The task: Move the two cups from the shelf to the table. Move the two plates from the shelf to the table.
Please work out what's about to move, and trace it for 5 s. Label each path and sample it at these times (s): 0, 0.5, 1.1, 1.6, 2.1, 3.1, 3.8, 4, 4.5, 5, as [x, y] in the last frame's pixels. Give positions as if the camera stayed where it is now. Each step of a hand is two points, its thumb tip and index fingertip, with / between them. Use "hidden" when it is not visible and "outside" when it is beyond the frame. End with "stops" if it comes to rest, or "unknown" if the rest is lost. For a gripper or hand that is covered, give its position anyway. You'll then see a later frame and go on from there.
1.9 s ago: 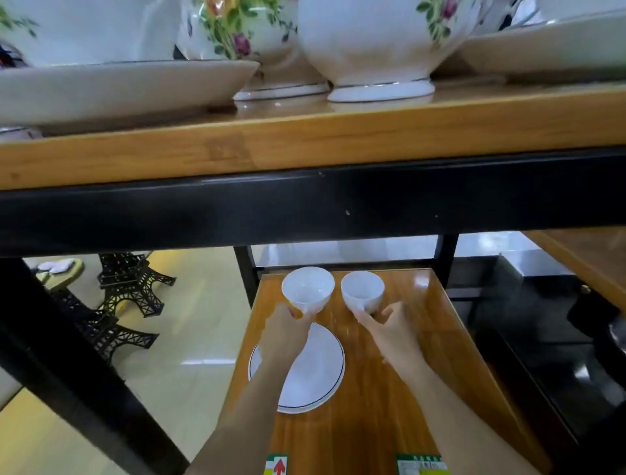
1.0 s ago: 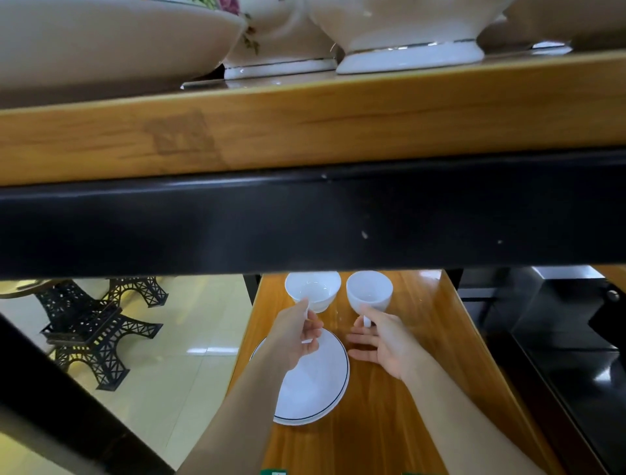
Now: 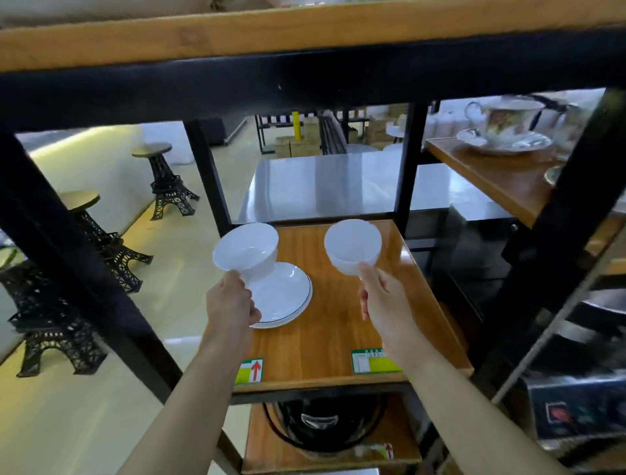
wide white cup: [246, 252] [246, 406] hidden hidden hidden hidden hidden hidden hidden hidden
small white cup: [353, 246] [510, 464] hidden hidden hidden hidden hidden hidden hidden hidden
left hand: [239, 279]/[242, 287] [237, 459]/outside unknown
right hand: [360, 259]/[358, 288] outside unknown

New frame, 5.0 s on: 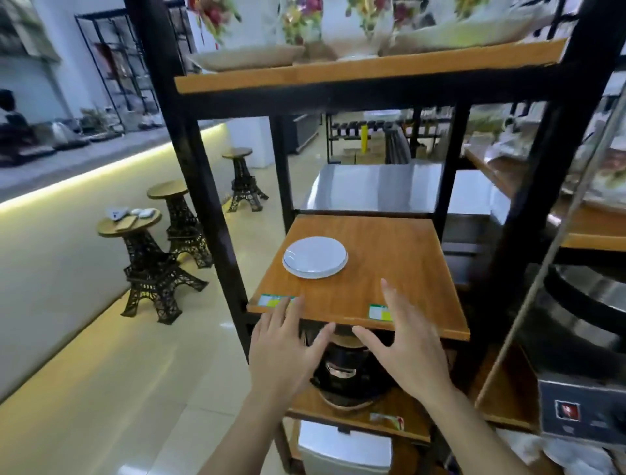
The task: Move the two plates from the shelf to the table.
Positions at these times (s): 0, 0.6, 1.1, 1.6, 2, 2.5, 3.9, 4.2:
white saucer with dark rim: [315, 256] [315, 256] [316, 260] [326, 264] [355, 310] outside hidden hidden
plain white saucer: [315, 261] [315, 261] [315, 266] [325, 270] [353, 316] outside hidden hidden
left hand: [332, 323]/[302, 294] [301, 251]/[286, 244] [292, 260]/[290, 262] [299, 266]/[297, 264] [322, 303]/[320, 300] outside unknown
right hand: [357, 327]/[384, 274] [327, 252]/[352, 247] [337, 261]/[344, 266] [349, 265]/[356, 266] [383, 316]/[394, 318] outside unknown

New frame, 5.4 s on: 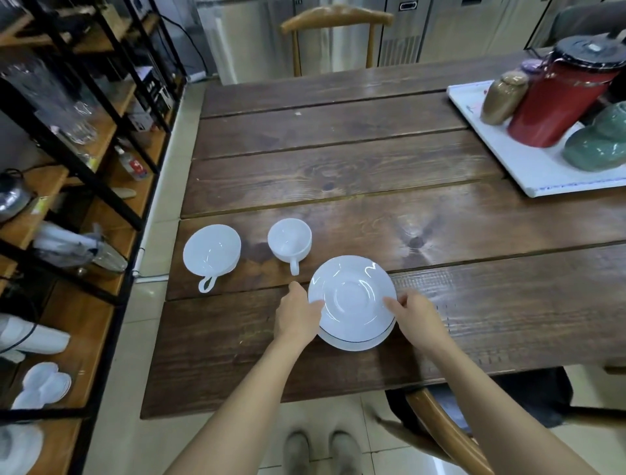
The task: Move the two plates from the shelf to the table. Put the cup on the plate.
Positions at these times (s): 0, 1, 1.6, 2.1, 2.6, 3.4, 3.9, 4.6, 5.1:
small white cup: [291, 241] [291, 241] [291, 241] [289, 239] [291, 241] [234, 300] [229, 323] stops
white saucer with dark rim: [352, 298] [239, 330] [240, 333] stops
left hand: [318, 296]/[304, 297] [208, 336]/[196, 344] [202, 319]/[189, 329] [279, 258]/[275, 227] [292, 260]/[284, 232] [241, 325]/[229, 284] [233, 349]/[222, 305] [171, 256]/[171, 259] [186, 235]/[199, 244]
right hand: [385, 296]/[394, 308] [277, 316]/[287, 326] [283, 316]/[296, 322] [297, 259]/[317, 232] [284, 242]/[297, 233] [238, 292]/[251, 293] [236, 300]/[254, 314] [244, 237]/[254, 255] [223, 221]/[233, 234]

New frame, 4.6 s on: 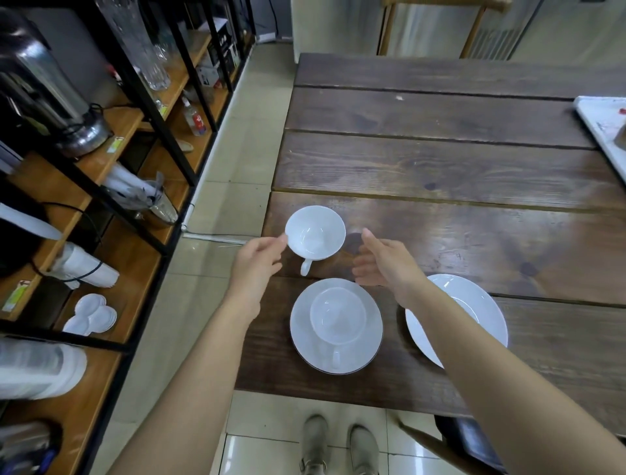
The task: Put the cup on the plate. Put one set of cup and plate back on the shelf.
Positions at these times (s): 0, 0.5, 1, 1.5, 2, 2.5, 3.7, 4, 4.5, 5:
wide white cup: [315, 233] [319, 233] [404, 241] [464, 306] [464, 317] [461, 316] [468, 290] [414, 280] outside hidden
plain white saucer: [460, 319] [460, 319] [460, 319] [460, 319] [460, 319] [460, 319] [471, 310] [416, 307] outside hidden
left hand: [287, 235]/[280, 236] [296, 214]/[304, 225] [386, 211]/[385, 221] [463, 268]/[444, 281] [464, 285]/[441, 288] [458, 286]/[436, 295] [459, 301]/[433, 284] [394, 296]/[368, 281] outside unknown
right hand: [360, 229]/[356, 248] [339, 207]/[336, 220] [437, 219]/[427, 230] [500, 284]/[483, 292] [501, 292]/[486, 303] [500, 297]/[485, 306] [509, 278]/[500, 288] [461, 264]/[453, 277] outside unknown

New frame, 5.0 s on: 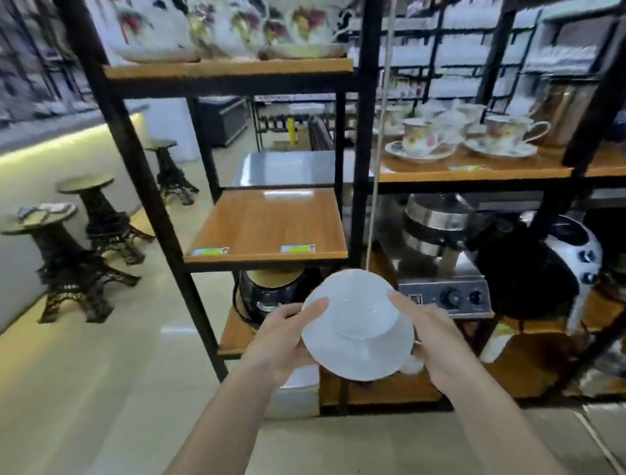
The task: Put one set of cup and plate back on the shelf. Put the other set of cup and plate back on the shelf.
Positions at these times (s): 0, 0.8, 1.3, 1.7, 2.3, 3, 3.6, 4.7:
wide white cup: [359, 307] [251, 206] [243, 206] stops
plain white saucer: [358, 329] [252, 216] [243, 215] stops
left hand: [332, 302]/[326, 309] [234, 201]/[234, 217] [229, 202]/[225, 215] [228, 201]/[224, 215] [249, 203]/[238, 191] [396, 296]/[385, 266] outside unknown
right hand: [386, 288]/[387, 301] [264, 198]/[270, 212] [255, 200]/[261, 212] [256, 199]/[260, 214] [268, 205]/[295, 189] [409, 307]/[455, 271] outside unknown

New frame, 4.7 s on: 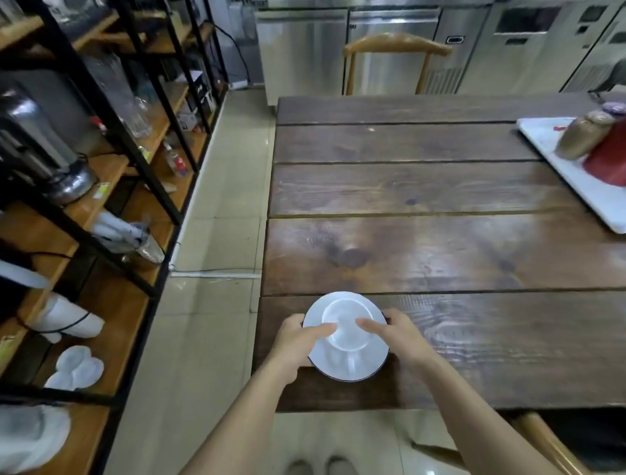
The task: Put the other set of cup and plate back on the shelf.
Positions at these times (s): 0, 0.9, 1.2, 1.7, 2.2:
small white cup: [347, 326] outside hidden hidden hidden
white saucer with dark rim: [346, 338] outside hidden hidden hidden
left hand: [336, 325]/[326, 323] outside unknown
right hand: [355, 320]/[364, 321] [69, 461]/[92, 458] outside unknown

